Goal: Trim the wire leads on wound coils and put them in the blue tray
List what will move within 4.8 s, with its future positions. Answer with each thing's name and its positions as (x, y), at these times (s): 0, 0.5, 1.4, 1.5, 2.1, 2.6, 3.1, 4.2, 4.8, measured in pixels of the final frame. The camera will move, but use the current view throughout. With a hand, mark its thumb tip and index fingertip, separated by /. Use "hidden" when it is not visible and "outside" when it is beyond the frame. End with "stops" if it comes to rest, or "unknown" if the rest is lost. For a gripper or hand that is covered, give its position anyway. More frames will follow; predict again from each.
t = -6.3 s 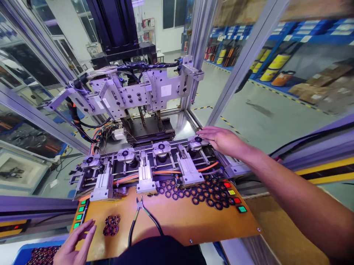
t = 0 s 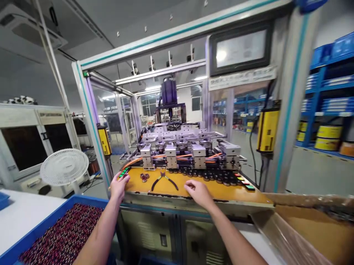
red wire wound coil: hidden (129, 238) (143, 257) (145, 258) (145, 258) (148, 263) (148, 261) outside outside
left hand: (126, 172)/(124, 170) (129, 245)/(120, 218) outside/(134, 235) outside/(137, 235) outside/(136, 233) outside/(139, 237) outside/(149, 253) outside outside
right hand: (181, 184)/(184, 188) (153, 228)/(145, 217) outside/(155, 264) (145, 264)/outside (152, 254)/outside (151, 254)/outside (151, 258)/outside outside outside

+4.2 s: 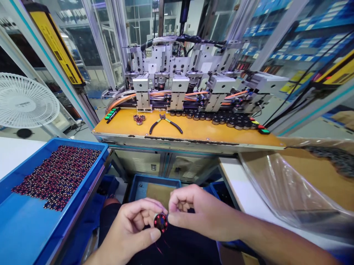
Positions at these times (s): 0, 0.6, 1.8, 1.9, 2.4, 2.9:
red wire wound coil: (161, 222) (166, 240) (160, 227) (159, 225) (158, 229) (159, 235)
left hand: (160, 233)/(164, 214) (164, 255)/(170, 232) (159, 239)/(162, 219) (158, 239)/(159, 217) (160, 252)/(163, 220) (157, 256)/(165, 226)
right hand: (166, 225)/(176, 222) (159, 231)/(162, 226) (167, 221)/(180, 237) (166, 220)/(179, 236) (169, 227)/(174, 242) (173, 238)/(167, 235)

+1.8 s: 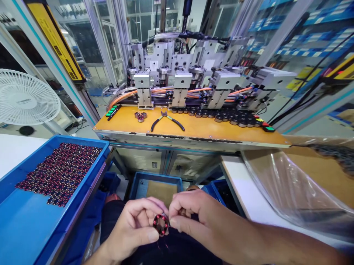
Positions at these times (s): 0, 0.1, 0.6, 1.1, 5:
red wire wound coil: (161, 225) (160, 222) (159, 226) (160, 232) (156, 214)
left hand: (160, 236)/(163, 217) (159, 236)/(160, 215) (161, 248)/(164, 217) (159, 252)/(166, 223) (155, 223)/(157, 214)
right hand: (168, 218)/(182, 234) (167, 217)/(180, 233) (170, 224)/(175, 239) (174, 235)/(169, 232) unknown

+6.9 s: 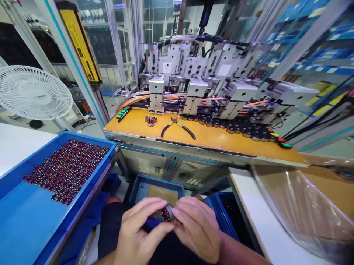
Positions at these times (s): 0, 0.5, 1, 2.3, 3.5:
red wire wound coil: (166, 213) (170, 215) (165, 212) (143, 202) (154, 205)
black and green wire cutters: (176, 126) (176, 126) (176, 126) (185, 144) (174, 227)
left hand: (173, 224)/(170, 204) (170, 224)/(173, 210) (165, 218)/(173, 213) (142, 209)/(149, 206) (151, 213)/(159, 210)
right hand: (174, 218)/(171, 214) (175, 216)/(172, 221) (211, 225)/(195, 217) (194, 157)/(187, 142) (175, 264)/(162, 222)

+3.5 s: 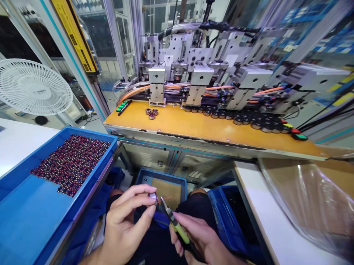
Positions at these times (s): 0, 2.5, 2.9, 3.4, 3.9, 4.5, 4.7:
red wire wound coil: (153, 199) (150, 201) (136, 207) (36, 215) (51, 193) hidden hidden
black and green wire cutters: (174, 221) (177, 211) (184, 120) (169, 117) (176, 120) (180, 115) (179, 112)
left hand: (151, 207)/(158, 204) (145, 209)/(143, 196) (137, 209)/(138, 197) (45, 210)/(39, 209) (59, 187)/(58, 186) (98, 142)/(94, 129) (145, 123)/(140, 112)
right hand: (175, 256)/(162, 216) (177, 239)/(165, 208) (189, 130)/(185, 116) unknown

